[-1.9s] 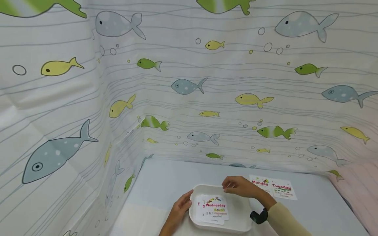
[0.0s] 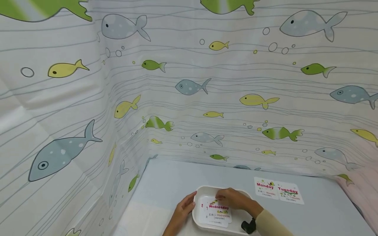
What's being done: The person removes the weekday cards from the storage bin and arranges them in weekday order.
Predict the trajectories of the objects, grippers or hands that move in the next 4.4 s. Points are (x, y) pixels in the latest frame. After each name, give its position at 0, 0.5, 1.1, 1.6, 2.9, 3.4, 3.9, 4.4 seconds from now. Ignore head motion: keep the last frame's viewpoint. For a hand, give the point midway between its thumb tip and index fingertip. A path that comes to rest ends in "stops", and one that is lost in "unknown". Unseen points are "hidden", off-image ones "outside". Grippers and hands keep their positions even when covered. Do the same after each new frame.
Wednesday card: (219, 210) (218, 211) (218, 213) (217, 213) (218, 205) (225, 194) (234, 191) (251, 189)
right hand: (213, 203) (213, 212) (212, 214) (211, 215) (214, 203) (224, 193) (236, 190) (253, 188)

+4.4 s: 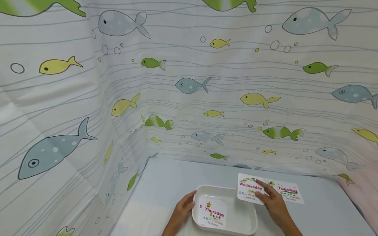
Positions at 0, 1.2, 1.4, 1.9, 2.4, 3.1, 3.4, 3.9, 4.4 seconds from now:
Wednesday card: (251, 189) (310, 189) (313, 192) (316, 195) (314, 192) (312, 194) (311, 195) (312, 199) (313, 199)
right hand: (254, 187) (316, 189) (320, 192) (322, 193) (318, 190) (310, 197) (310, 200) stops

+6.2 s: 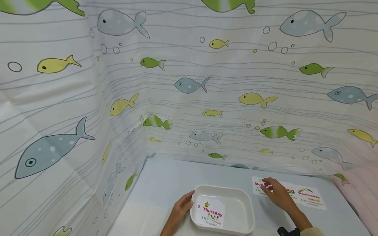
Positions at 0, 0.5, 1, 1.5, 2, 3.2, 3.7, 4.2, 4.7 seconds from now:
right hand: (259, 185) (243, 185) (229, 184) (219, 189) (212, 196) (209, 202) (209, 203) (207, 208) (208, 212)

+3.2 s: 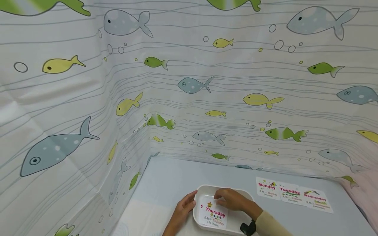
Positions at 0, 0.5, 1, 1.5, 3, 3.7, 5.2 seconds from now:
Thursday card: (215, 214) (215, 214) (215, 214) (214, 214) (214, 212) (214, 209) (223, 203)
right hand: (212, 203) (212, 204) (210, 210) (210, 213) (210, 215) (211, 210) (222, 195)

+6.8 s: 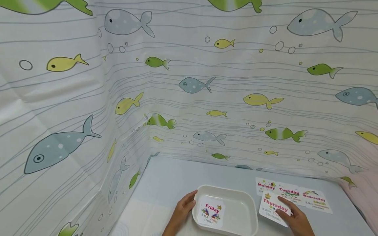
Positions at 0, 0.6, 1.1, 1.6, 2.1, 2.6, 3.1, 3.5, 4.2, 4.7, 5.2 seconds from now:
Thursday card: (275, 210) (275, 220) (273, 221) (271, 219) (268, 214) stops
right hand: (274, 203) (272, 216) (270, 217) (269, 219) (270, 218) (267, 213) (252, 203) (234, 199) (219, 199) (216, 201) (213, 204)

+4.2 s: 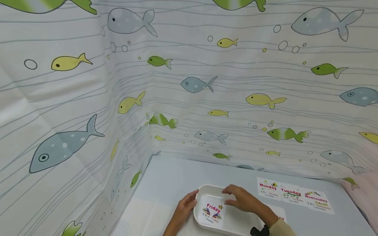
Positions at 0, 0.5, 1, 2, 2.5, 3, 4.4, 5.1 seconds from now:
right hand: (220, 199) (217, 201) (214, 204) (211, 207) (210, 210) (211, 211) (216, 213) (217, 210)

